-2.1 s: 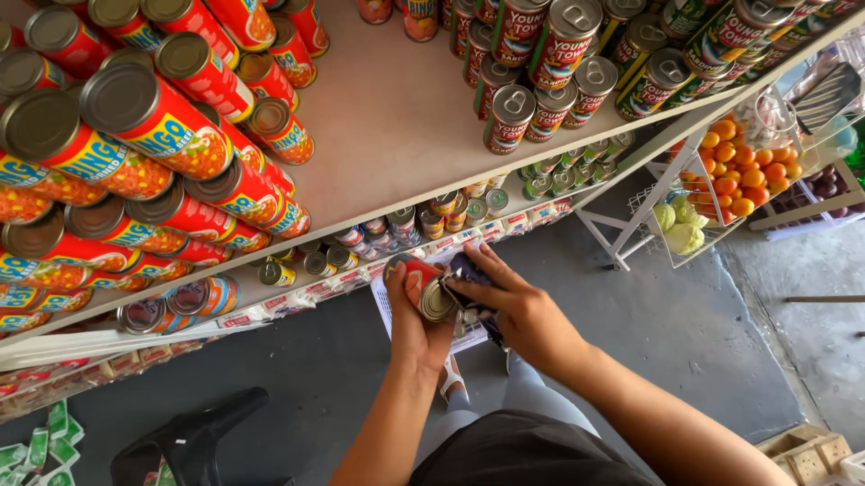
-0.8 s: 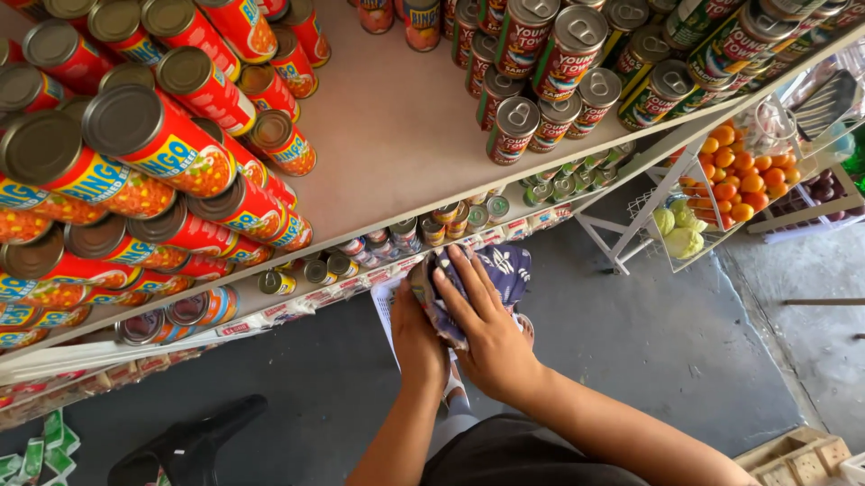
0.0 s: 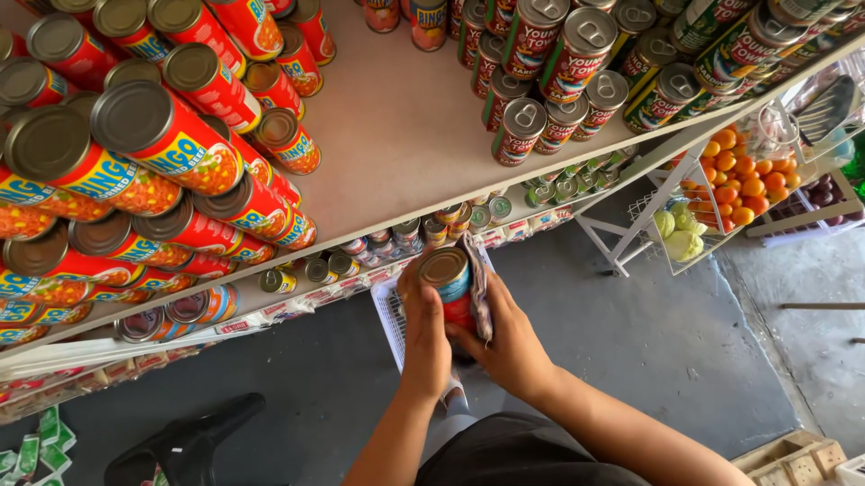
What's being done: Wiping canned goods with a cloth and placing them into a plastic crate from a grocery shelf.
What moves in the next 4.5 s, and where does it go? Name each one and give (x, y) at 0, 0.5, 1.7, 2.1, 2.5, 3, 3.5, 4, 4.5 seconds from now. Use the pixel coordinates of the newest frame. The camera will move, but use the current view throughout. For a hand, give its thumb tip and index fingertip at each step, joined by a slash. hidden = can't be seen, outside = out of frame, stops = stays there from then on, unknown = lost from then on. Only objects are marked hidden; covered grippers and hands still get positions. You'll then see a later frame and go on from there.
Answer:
navy leaf-patterned cloth: (478, 286) (487, 355) (441, 286) (435, 280) (467, 281) (466, 268) (472, 269) (426, 190) (483, 152)
small red and blue Bingo can: (450, 286) (447, 300) hidden hidden (444, 291) (437, 280) (408, 209) (403, 118) (392, 73)
left hand: (430, 289)/(440, 254) (487, 311)/(443, 274) (458, 299)/(432, 263) (460, 301)/(434, 267) (471, 309)/(435, 267) (470, 301)/(435, 251) (399, 200)/(396, 180) (402, 122)/(385, 99) (404, 71)/(378, 52)
right hand: (453, 329)/(472, 266) (487, 339)/(474, 298) (477, 316)/(444, 293) (475, 306)/(435, 281) (505, 308)/(463, 281) (491, 292)/(468, 255) (481, 268)/(467, 254) (402, 159)/(432, 134) (407, 84)/(417, 73)

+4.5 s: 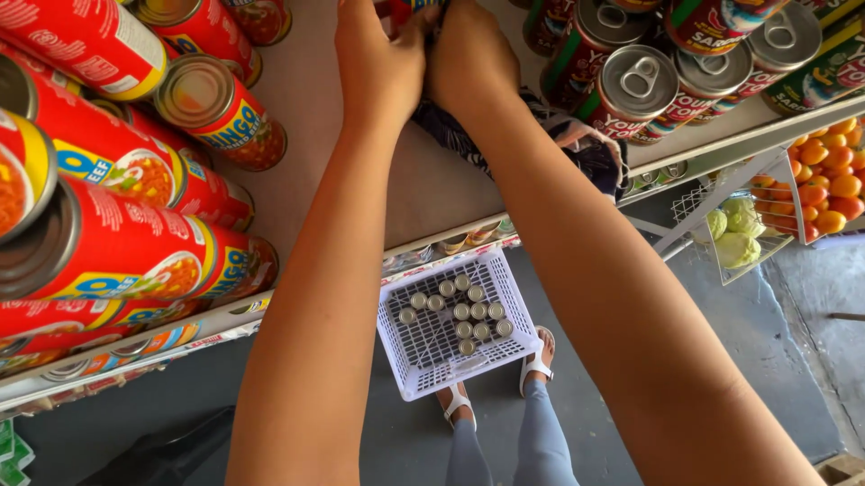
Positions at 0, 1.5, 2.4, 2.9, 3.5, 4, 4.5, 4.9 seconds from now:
navy leaf-patterned cloth: (541, 142) (575, 166) (544, 397) (541, 359) (572, 387) outside outside outside
small red and blue Bingo can: (409, 11) hidden hidden hidden hidden outside stops
small red and blue Bingo can: (407, 316) (407, 316) (407, 316) (405, 302) (441, 408) hidden hidden hidden
right hand: (432, 30)/(448, 14) (452, 87)/(457, 36) (538, 378)/(530, 385) (543, 336)/(528, 336) (575, 356)/(558, 367) outside outside outside

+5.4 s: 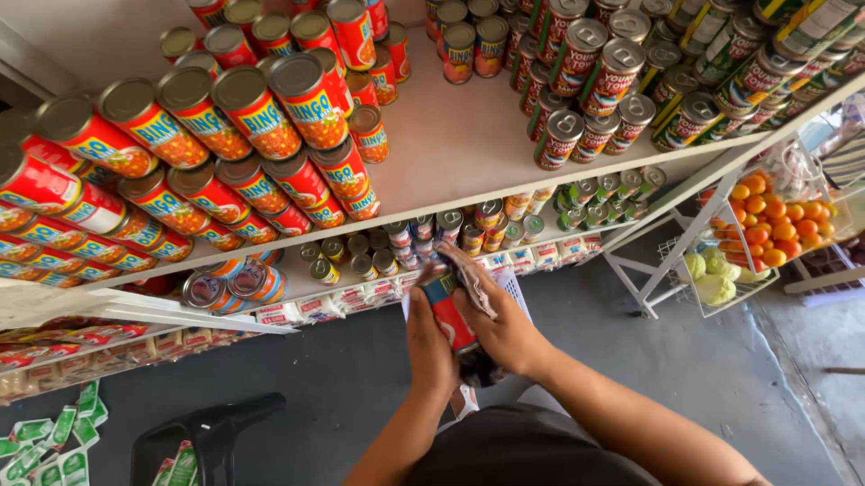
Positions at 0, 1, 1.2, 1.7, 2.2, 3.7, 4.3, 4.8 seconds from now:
navy leaf-patterned cloth: (476, 317) (471, 288) (490, 273) (474, 301) (480, 295) (453, 349) (460, 324) (452, 344)
small red and blue Bingo can: (449, 308) (436, 276) (416, 278) (414, 275) (439, 297) (421, 332) (411, 349) (414, 332)
left hand: (414, 296)/(434, 274) (409, 282)/(428, 270) (414, 299)/(431, 273) (451, 300)/(419, 273) (487, 317)/(416, 249) (450, 337)/(424, 302) (455, 347)/(427, 309) (446, 341)/(423, 303)
right hand: (454, 309)/(445, 256) (441, 321)/(467, 247) (451, 331)/(439, 268) (461, 322)/(447, 269) (467, 324)/(481, 274) (468, 368)/(432, 327) (467, 359)/(425, 318) (477, 368)/(428, 332)

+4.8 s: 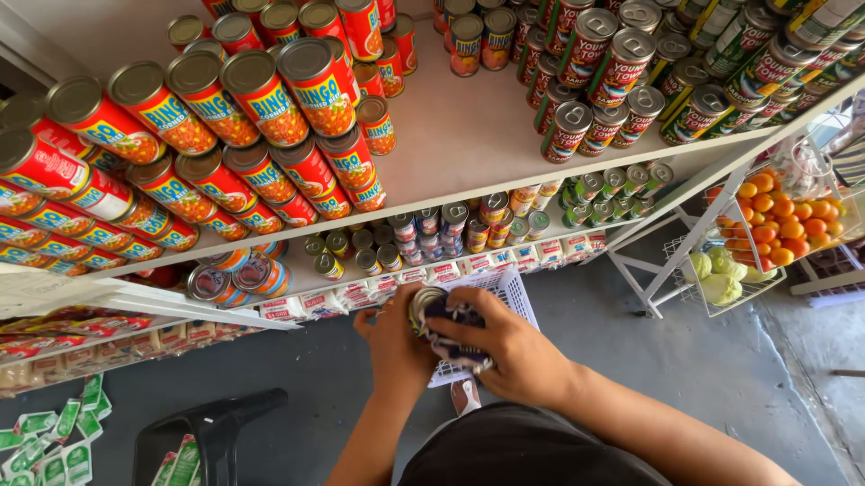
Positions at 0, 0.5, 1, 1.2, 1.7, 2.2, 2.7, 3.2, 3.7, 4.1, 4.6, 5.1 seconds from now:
navy leaf-patterned cloth: (457, 335) (471, 361) (462, 294) (446, 311) (468, 343) (467, 328) (452, 293) (443, 308) (424, 307) (434, 286) (472, 300) (443, 287)
small red and blue Bingo can: (427, 312) (425, 311) (440, 317) (420, 295) (442, 280) (411, 280) (391, 279) (409, 267) (405, 267) (414, 259) (443, 251) (412, 262)
left hand: (449, 333)/(426, 295) (458, 328)/(429, 291) (419, 295)/(433, 272) (407, 291)/(415, 267) (432, 284)/(417, 255) (385, 271)/(415, 255) (361, 266)/(398, 255) (394, 262)/(420, 251) (388, 273)/(407, 252) (401, 267)/(417, 241) (432, 262)/(424, 230) (420, 256)/(417, 239)
right hand: (482, 359)/(432, 322) (486, 348)/(431, 314) (439, 304)/(418, 260) (436, 327)/(434, 260) (446, 324)/(457, 259) (460, 337)/(452, 299) (455, 332)/(431, 276) (455, 326)/(427, 283) (426, 335)/(410, 261) (420, 311)/(442, 229) (445, 285)/(473, 231) (423, 296)/(427, 225)

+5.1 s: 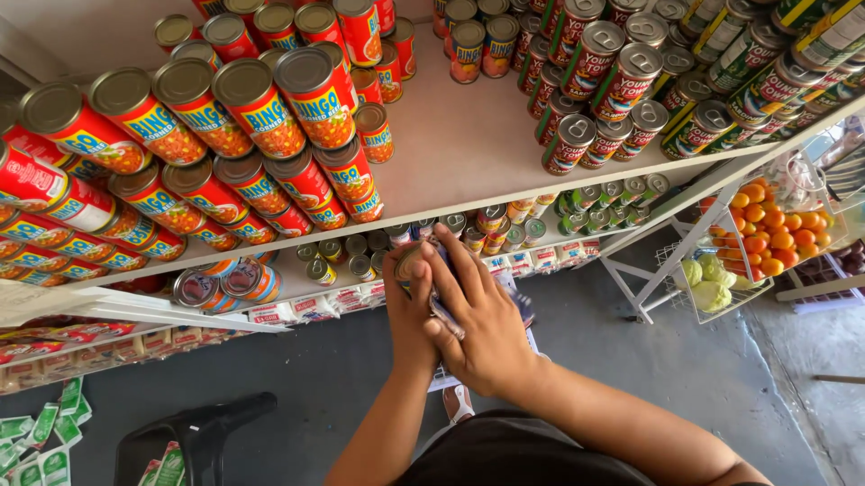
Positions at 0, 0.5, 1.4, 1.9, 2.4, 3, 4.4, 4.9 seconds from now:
navy leaf-patterned cloth: (449, 308) (474, 382) (482, 322) (464, 319) (482, 327) (519, 265) (492, 213) (500, 187)
small red and blue Bingo can: (414, 274) (417, 287) (449, 304) (435, 297) (441, 295) (469, 160) hidden hidden
left hand: (422, 269)/(419, 249) (451, 297)/(397, 258) (485, 313)/(438, 274) (473, 309)/(436, 278) (471, 303)/(434, 268) (495, 165)/(459, 138) (493, 78)/(483, 85) (503, 196)/(481, 165)
right hand: (428, 317)/(434, 242) (450, 279)/(439, 277) (496, 329)/(454, 285) (491, 343)/(440, 313) (510, 343)/(453, 314) (479, 205)/(490, 180) (481, 131)/(506, 85) (489, 164)/(508, 129)

